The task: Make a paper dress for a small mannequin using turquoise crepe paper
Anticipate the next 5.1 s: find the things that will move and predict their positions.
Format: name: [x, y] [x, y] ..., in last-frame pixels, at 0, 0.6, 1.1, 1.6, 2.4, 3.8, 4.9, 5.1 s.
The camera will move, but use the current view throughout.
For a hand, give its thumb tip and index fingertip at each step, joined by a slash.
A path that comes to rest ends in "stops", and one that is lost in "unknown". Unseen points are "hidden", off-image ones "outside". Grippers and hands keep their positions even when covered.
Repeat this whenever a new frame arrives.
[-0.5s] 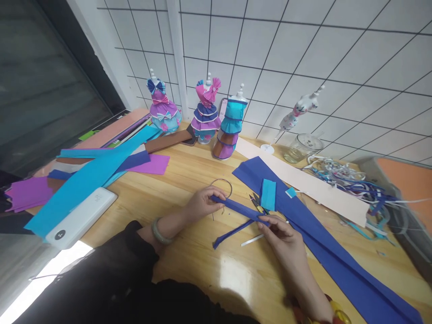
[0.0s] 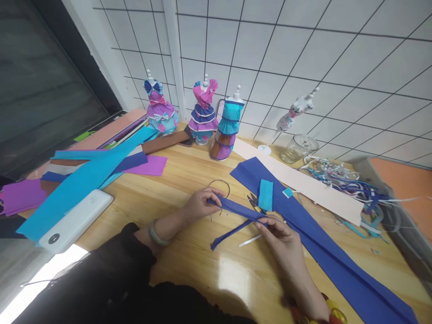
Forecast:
flat dark blue crepe paper strip: [238, 209] [240, 206] [240, 209] [239, 209] [239, 210] [239, 212] [233, 232] [227, 241]
left hand: [221, 208]/[220, 208] [225, 209]/[223, 202] [224, 204]/[222, 204] [224, 203]/[219, 203] [225, 204]/[219, 203] [224, 205]/[221, 205] [235, 243]/[243, 233] [237, 253]/[234, 249]
right hand: [258, 224]/[257, 223] [259, 223]/[258, 222] [260, 222]/[260, 221] [259, 221]/[260, 220] [260, 220]/[262, 221] [262, 219]/[266, 219] [253, 233]/[252, 221] [250, 236]/[248, 223]

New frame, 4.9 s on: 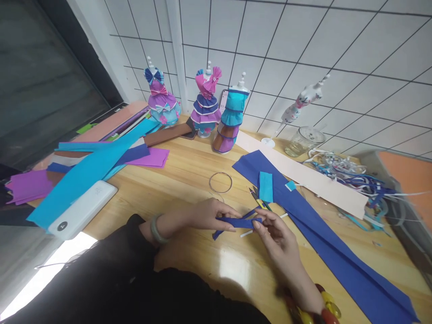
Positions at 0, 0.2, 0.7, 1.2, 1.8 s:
flat dark blue crepe paper strip: [234, 222] [228, 231] [224, 229] [222, 235] [225, 218]
left hand: [236, 233]/[245, 224] [239, 242]/[235, 238] [242, 235]/[229, 236] [243, 243]/[226, 239] [240, 207]/[239, 215]
right hand: [254, 224]/[254, 212] [252, 227]/[250, 214] [252, 221]/[253, 208] [249, 221]/[250, 207] [237, 222]/[231, 224]

